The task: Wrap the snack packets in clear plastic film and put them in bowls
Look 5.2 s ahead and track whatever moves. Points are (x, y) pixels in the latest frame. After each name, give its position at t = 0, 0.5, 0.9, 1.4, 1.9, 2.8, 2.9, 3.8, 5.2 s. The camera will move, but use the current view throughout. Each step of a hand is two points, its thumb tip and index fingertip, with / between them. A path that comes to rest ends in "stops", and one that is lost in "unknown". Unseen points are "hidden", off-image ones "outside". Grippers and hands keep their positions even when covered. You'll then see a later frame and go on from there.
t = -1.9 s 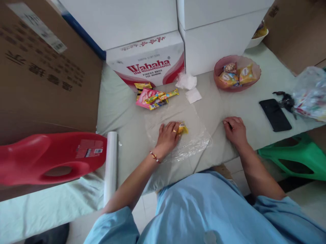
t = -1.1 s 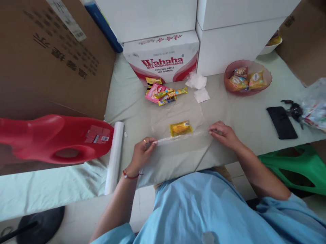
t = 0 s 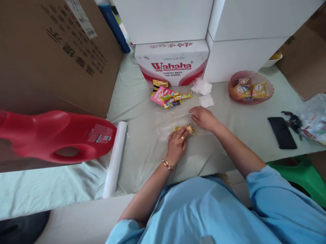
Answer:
yellow snack cake packet: (184, 130) (185, 131) (182, 132) (183, 131) (186, 130) (177, 128) (176, 129) (185, 141) (251, 90)
clear plastic film sheet: (181, 123) (178, 125) (183, 132) (184, 132) (191, 130) (178, 128) (176, 129) (186, 140) (251, 90)
left hand: (183, 139)/(190, 132) (184, 139)/(189, 132) (174, 141)/(179, 138) (170, 134)/(162, 128) (186, 131)/(186, 130) (189, 145)/(190, 135) (190, 148)/(192, 140) (179, 140)/(178, 135) (163, 161)/(165, 157)
right hand: (191, 116)/(187, 113) (184, 118)/(181, 119) (190, 134)/(183, 134) (187, 141)/(181, 134) (190, 140)/(183, 139) (181, 126)/(179, 126) (179, 126)/(176, 125) (189, 135)/(184, 133) (257, 80)/(257, 84)

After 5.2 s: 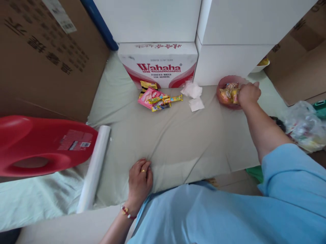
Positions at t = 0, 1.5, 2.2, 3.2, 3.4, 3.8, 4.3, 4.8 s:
clear plastic film sheet: (196, 104) (181, 150) (177, 148) (182, 144) (185, 146) (183, 146) (179, 144) (179, 146)
left hand: (149, 168)/(152, 163) (179, 153)/(175, 154) (167, 152)/(167, 155) (178, 159)/(173, 154) (169, 153)/(167, 153) (180, 162)/(175, 155) (165, 156)/(158, 154) (169, 151)/(168, 153)
right hand: (246, 85)/(246, 90) (195, 149)/(195, 150) (191, 151)/(190, 152) (180, 158)/(181, 159) (184, 154)/(186, 155) (181, 159)/(182, 160) (190, 151)/(192, 152) (190, 153)/(189, 154)

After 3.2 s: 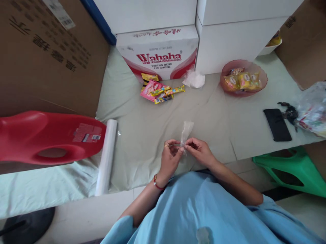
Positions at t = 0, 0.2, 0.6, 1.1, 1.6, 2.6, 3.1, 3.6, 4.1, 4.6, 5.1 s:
clear plastic film sheet: (186, 134) (189, 136) (187, 136) (183, 134) (183, 136) (179, 139) (170, 137) (193, 114) (195, 119) (193, 129) (193, 130)
left hand: (182, 148)/(178, 144) (173, 143)/(171, 143) (184, 150)/(179, 144) (169, 145)/(163, 144) (173, 141)/(172, 142) (148, 142)/(146, 146) (137, 138)/(136, 137) (184, 127)/(180, 116) (172, 131)/(175, 129) (166, 152)/(164, 145) (180, 133)/(181, 126)
right hand: (184, 146)/(185, 148) (188, 143)/(190, 145) (185, 148)/(186, 149) (194, 140)/(196, 141) (193, 142)/(193, 143) (185, 163)/(182, 152) (198, 144)/(198, 149) (213, 117)/(214, 119) (227, 109)/(228, 108) (210, 152)/(206, 152) (180, 157)/(173, 153)

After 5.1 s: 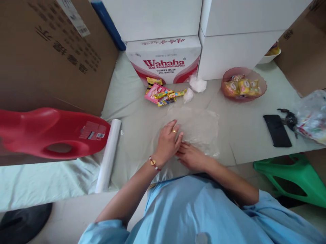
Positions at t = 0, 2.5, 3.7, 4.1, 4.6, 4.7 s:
clear plastic film sheet: (194, 132) (183, 138) (183, 141) (180, 141) (179, 140) (178, 138)
yellow snack sticks: (173, 95) (185, 89) (179, 127) (172, 137) (172, 135) (171, 135)
blue and yellow snack stick: (167, 102) (167, 102) (167, 102) (172, 144) stops
left hand: (180, 134)/(182, 128) (167, 135)/(165, 124) (164, 134)/(164, 124) (163, 134)/(163, 124) (161, 135)/(161, 125) (157, 139)/(156, 128)
right hand: (180, 158)/(173, 154) (184, 94)/(185, 92) (179, 134)/(179, 131) (175, 143)/(173, 136) (174, 140)/(172, 130) (173, 147)/(169, 134)

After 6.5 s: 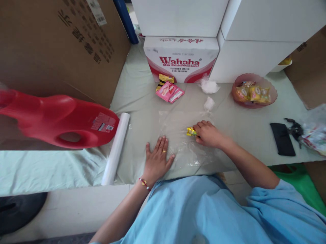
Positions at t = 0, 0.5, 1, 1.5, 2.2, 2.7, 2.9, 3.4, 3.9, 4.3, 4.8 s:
clear plastic film sheet: (187, 138) (187, 138) (187, 138) (187, 136) (187, 130) (185, 127) (186, 125) (185, 125) (182, 124) (185, 130) (185, 132)
yellow snack sticks: (192, 130) (180, 133) (179, 134) (186, 132) (188, 131) (188, 131) (182, 134) (191, 131) (192, 131) (185, 132) (182, 131)
blue and yellow snack stick: (192, 134) (179, 138) (179, 138) (187, 137) (188, 136) (188, 136) (182, 138) (191, 135) (192, 135) (186, 137) (182, 136)
right hand: (197, 136)/(195, 131) (182, 142)/(180, 131) (184, 140)/(178, 132) (195, 142)/(191, 130) (213, 137)/(212, 141) (206, 126)/(201, 125) (188, 137)/(184, 135) (189, 125)/(187, 127) (185, 117)/(184, 117) (189, 136)/(182, 137) (187, 139)/(180, 139)

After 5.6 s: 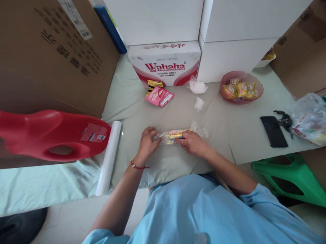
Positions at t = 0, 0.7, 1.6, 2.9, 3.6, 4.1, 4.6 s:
clear plastic film sheet: (178, 136) (185, 134) (175, 132) (184, 130) (235, 95) (229, 85) hidden
yellow snack sticks: (176, 134) (181, 132) (174, 130) (184, 131) (234, 95) (228, 86) hidden
blue and yellow snack stick: (175, 140) (183, 137) (174, 134) (186, 130) (236, 96) hidden hidden
left hand: (162, 137)/(159, 135) (183, 146)/(182, 133) (184, 146)/(185, 137) (176, 138)/(173, 134) (166, 149)/(161, 145) (162, 161)/(164, 157) (162, 160)/(165, 157)
right hand: (179, 144)/(175, 142) (189, 151)/(183, 152) (182, 128)/(182, 130) (184, 122)/(186, 131) (238, 92)/(238, 89) (235, 73)/(232, 81) (227, 74)/(227, 74)

